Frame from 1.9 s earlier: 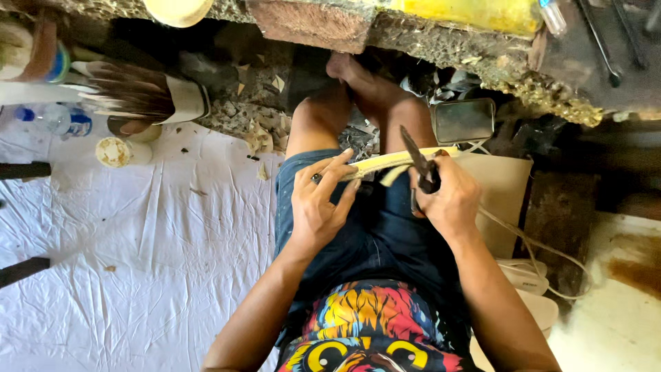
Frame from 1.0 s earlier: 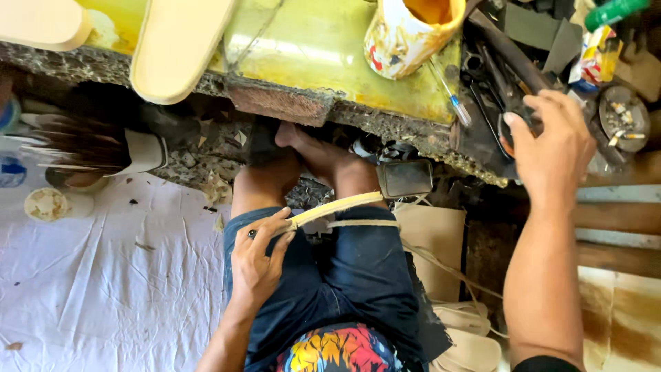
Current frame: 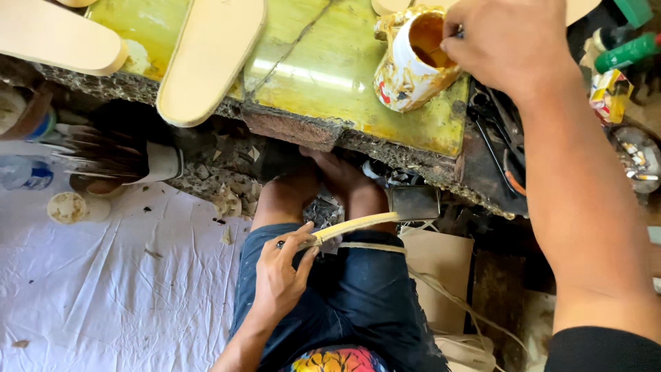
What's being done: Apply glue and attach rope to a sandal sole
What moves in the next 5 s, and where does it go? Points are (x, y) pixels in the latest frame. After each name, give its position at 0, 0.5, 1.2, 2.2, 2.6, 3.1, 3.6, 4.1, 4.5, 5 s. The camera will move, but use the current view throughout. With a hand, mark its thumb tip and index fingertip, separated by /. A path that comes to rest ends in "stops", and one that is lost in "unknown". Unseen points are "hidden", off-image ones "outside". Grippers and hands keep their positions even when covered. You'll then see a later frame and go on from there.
beige sandal sole with rope edging: (343, 227) (344, 228) (339, 230) (339, 229) (339, 230) (338, 231) (337, 231) (336, 220) (292, 219) (245, 256)
small clear-handled screwdriver: (458, 33) (507, 89) (336, 254) (336, 255) (338, 256) (339, 260) (341, 266) (467, 137) (446, 142) hidden
left hand: (313, 250)/(313, 242) (313, 247)/(313, 235) (312, 243)/(308, 235) (313, 243)/(308, 235) (314, 244)/(308, 237) (312, 245)/(308, 236) (311, 245)/(307, 238) (298, 247)/(302, 226) (269, 262)/(251, 241) (278, 316)/(234, 278)
right hand: (457, 37)/(457, 35) (526, 97)/(527, 96) (344, 263)/(345, 257) (344, 262)/(343, 256) (347, 265)/(347, 259) (347, 267)/(347, 262) (350, 274)/(347, 266) (471, 152)/(472, 145) (396, 197)/(392, 197) (287, 277)/(293, 254)

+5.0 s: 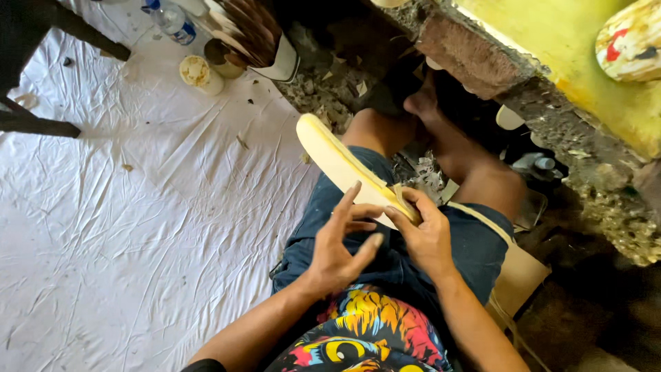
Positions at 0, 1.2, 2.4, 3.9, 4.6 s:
beige sandal sole with rope edging: (354, 173) (344, 202) stops
left hand: (378, 237)/(355, 184) (377, 216)/(375, 210) (372, 214)/(375, 209) stops
right hand: (386, 210)/(398, 192) (388, 213)/(386, 215) (397, 212)/(395, 204) (385, 224)/(389, 210) (384, 212)/(386, 210)

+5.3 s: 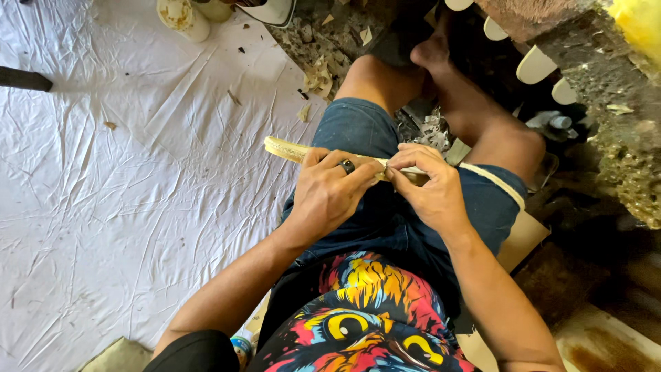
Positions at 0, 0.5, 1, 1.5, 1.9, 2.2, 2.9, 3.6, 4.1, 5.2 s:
beige sandal sole with rope edging: (346, 164) (346, 164) (346, 170) (377, 172) (396, 162) (403, 169) (401, 166) (399, 172) (391, 164) (381, 187)
left hand: (378, 175)/(375, 175) (375, 175)/(378, 172) (372, 188)/(375, 153) (379, 216)/(366, 128) (393, 166)/(361, 104) (394, 167)/(367, 105) (395, 171)/(367, 112) (390, 170)/(362, 111) (381, 164)/(359, 104) (387, 175)/(401, 117)
right hand: (385, 171)/(392, 169) (384, 174)/(390, 168) (379, 191)/(386, 175) (421, 180)/(421, 157) (444, 162)/(453, 133) (453, 160)/(440, 138) (444, 156)/(426, 144) (470, 136)/(430, 121) (489, 133)/(431, 121) (429, 154)/(423, 112)

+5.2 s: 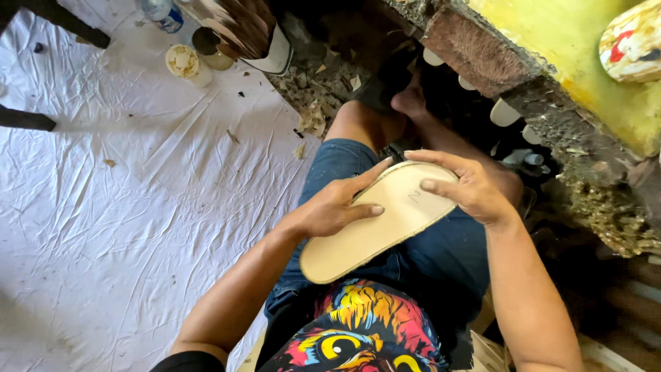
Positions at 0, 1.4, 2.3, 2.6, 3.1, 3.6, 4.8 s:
beige sandal sole with rope edging: (377, 220) (382, 173) (363, 179) (374, 187) (377, 180) (396, 166) (392, 189)
left hand: (383, 209)/(393, 158) (266, 157)/(322, 121) (357, 135)/(356, 141) (375, 150)/(371, 154) (398, 152)/(395, 129) (410, 169)/(415, 118) (408, 159)/(398, 110)
right hand: (419, 189)/(412, 153) (436, 181)/(440, 153) (373, 191)/(384, 139) (395, 181)/(420, 117) (394, 157)/(441, 87) (407, 139)/(435, 94) (410, 169)/(418, 126)

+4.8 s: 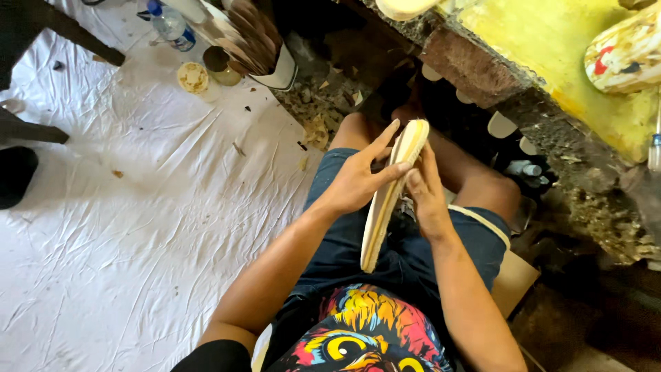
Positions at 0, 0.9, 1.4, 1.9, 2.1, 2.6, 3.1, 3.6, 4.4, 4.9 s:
beige sandal sole with rope edging: (393, 194) (363, 181) (348, 183) (325, 170) (322, 169) (323, 170) (326, 173) (337, 176) (345, 194) (358, 197)
left hand: (408, 164)/(397, 119) (361, 146)/(341, 116) (335, 151)/(311, 126) (322, 164)/(323, 142) (318, 165)/(320, 139) (303, 159)/(332, 133) (301, 157)/(335, 131) (331, 151)/(356, 137) (330, 139)/(330, 139) (349, 141)/(349, 140)
right hand: (409, 174)/(417, 135) (381, 210)/(383, 173) (364, 232)/(375, 189) (341, 232)/(381, 168) (339, 224)/(381, 163) (380, 221)/(391, 163) (369, 196)/(378, 164) (358, 196)/(363, 155) (350, 191)/(357, 139) (352, 173)/(366, 117)

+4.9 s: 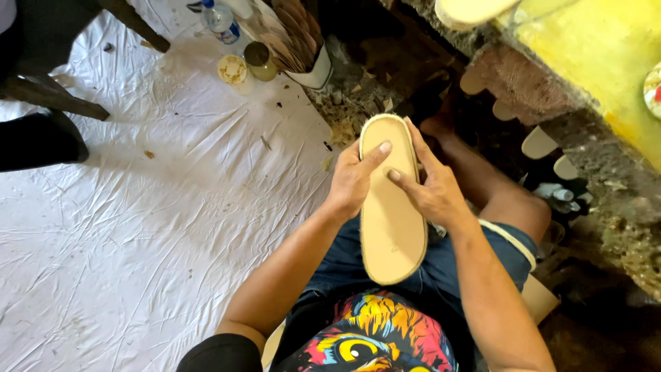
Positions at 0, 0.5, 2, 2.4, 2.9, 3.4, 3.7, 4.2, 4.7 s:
beige sandal sole with rope edging: (393, 199) (374, 176) (384, 191) (372, 217) (375, 207) (377, 218) (378, 217) (354, 207) (384, 208)
left hand: (392, 143)/(390, 142) (350, 119)/(350, 120) (317, 207)/(336, 222) (383, 263)/(389, 180) (408, 230)/(381, 168) (409, 240)/(388, 175) (410, 238)/(385, 171) (388, 221)/(366, 164) (388, 186)/(366, 128)
right hand: (390, 175)/(409, 121) (438, 198)/(382, 182) (421, 235)/(454, 181) (399, 249)/(415, 187) (399, 206)/(409, 173) (420, 189)/(418, 172) (453, 190)/(434, 173) (446, 195)/(422, 189) (436, 172)/(461, 137)

